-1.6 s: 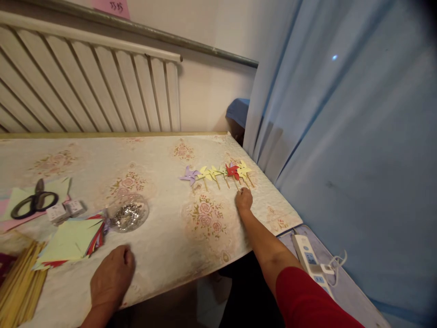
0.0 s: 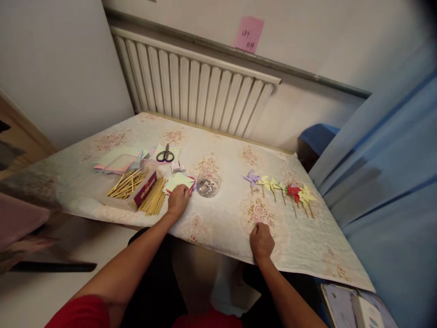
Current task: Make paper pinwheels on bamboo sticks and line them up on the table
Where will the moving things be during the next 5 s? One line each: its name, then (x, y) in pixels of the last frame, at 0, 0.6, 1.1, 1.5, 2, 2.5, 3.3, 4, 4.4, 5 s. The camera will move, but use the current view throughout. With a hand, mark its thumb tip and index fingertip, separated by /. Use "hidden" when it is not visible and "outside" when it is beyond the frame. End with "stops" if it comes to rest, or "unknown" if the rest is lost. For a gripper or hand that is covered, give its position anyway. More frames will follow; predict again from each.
light green paper square: (178, 182) (180, 181) (179, 183) (180, 183) (176, 176) (179, 172) (226, 221) (226, 224) (229, 230) (229, 231)
left hand: (187, 190)/(188, 192) (191, 192)/(184, 189) (188, 192)/(183, 189) (181, 188)/(181, 191) (176, 179)/(174, 179) (173, 171)/(173, 174) (221, 217)/(220, 218) (218, 216)/(219, 209) (238, 214)/(237, 203) (240, 215)/(237, 201)

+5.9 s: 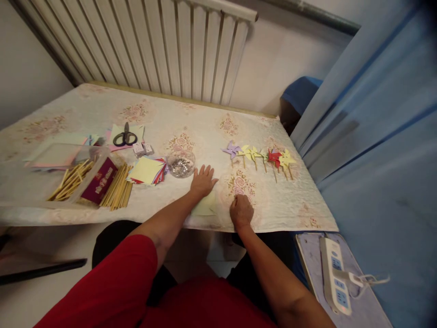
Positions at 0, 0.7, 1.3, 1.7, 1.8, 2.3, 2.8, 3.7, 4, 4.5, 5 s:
light green paper square: (206, 205) (207, 202) (206, 201) (206, 203) (206, 204) (203, 204) (202, 206) (201, 222) (201, 222) (204, 226) (204, 227)
left hand: (217, 179)/(214, 170) (202, 211)/(203, 198) (202, 211)/(204, 198) (200, 215)/(203, 201) (199, 217)/(201, 203) (188, 213)/(189, 207) (188, 210)/(189, 207) (196, 227)/(194, 225) (196, 230)/(196, 226) (198, 234)/(198, 221) (192, 238)/(186, 208)
right hand: (237, 200)/(236, 200) (234, 201)/(231, 196) (204, 226)/(205, 207) (212, 232)/(210, 215) (214, 234)/(211, 217) (221, 209)/(220, 209) (211, 211)/(216, 213) (211, 230)/(211, 225) (210, 228)/(207, 221) (204, 230)/(206, 218) (204, 230)/(206, 217)

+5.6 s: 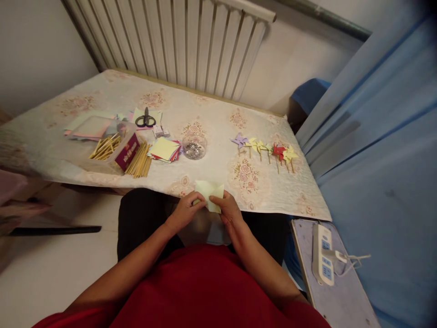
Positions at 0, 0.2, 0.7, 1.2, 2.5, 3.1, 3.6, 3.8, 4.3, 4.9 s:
left hand: (206, 202)/(204, 205) (205, 200)/(203, 203) (205, 199)/(201, 203) (204, 199)/(201, 203) (208, 197)/(204, 190) (204, 196)/(203, 190) (208, 195)/(207, 189) (209, 196)/(210, 191) (208, 190)/(208, 185) (210, 191)/(210, 193)
right hand: (210, 197)/(210, 192) (209, 197)/(209, 192) (208, 198)/(208, 194) (207, 199)/(208, 194) (207, 196)/(210, 192) (213, 190)/(212, 188) (211, 193)/(211, 192) (211, 193)/(210, 192) (228, 193)/(226, 189) (213, 196)/(211, 198)

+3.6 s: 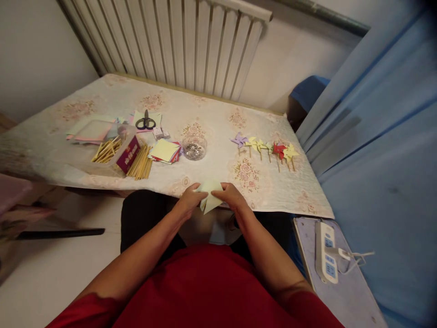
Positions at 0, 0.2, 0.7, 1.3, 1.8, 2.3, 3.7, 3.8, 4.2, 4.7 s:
right hand: (212, 193)/(211, 192) (212, 193)/(211, 192) (228, 192)/(227, 189) (213, 196)/(212, 198) stops

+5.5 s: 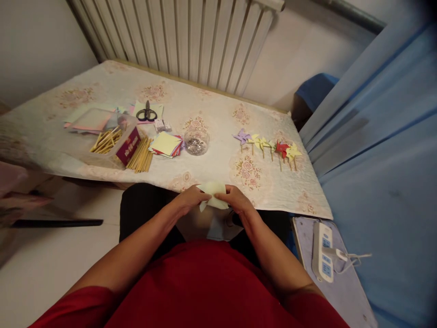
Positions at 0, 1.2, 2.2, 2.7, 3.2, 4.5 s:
light green paper square: (213, 194) (216, 186) (212, 185) stops
left hand: (211, 198)/(213, 196) (215, 190)/(214, 190) (212, 186)/(210, 186) (210, 186)/(208, 186) (211, 188)/(209, 189) (212, 189)/(209, 191)
right hand: (215, 196)/(212, 194) (215, 186)/(215, 181) (218, 186)/(217, 186) (216, 203)/(211, 197) (215, 193)/(215, 196) (213, 190)/(214, 195)

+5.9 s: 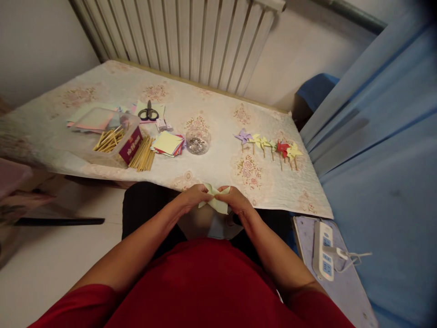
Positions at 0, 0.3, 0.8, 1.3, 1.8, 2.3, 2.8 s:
light green paper square: (214, 198) (215, 200) (217, 195) (215, 188) (214, 178) (215, 165) (212, 161)
left hand: (213, 199)/(214, 199) (213, 201)/(213, 201) (213, 190)/(212, 190) (215, 188)/(213, 191) (216, 178)/(211, 180) (216, 164)/(213, 167) (215, 161)/(213, 164)
right hand: (215, 197)/(217, 196) (216, 199)/(217, 200) (217, 194)/(219, 195) (216, 187)/(218, 190) (216, 178)/(217, 181) (217, 165)/(218, 168) (214, 162)/(216, 166)

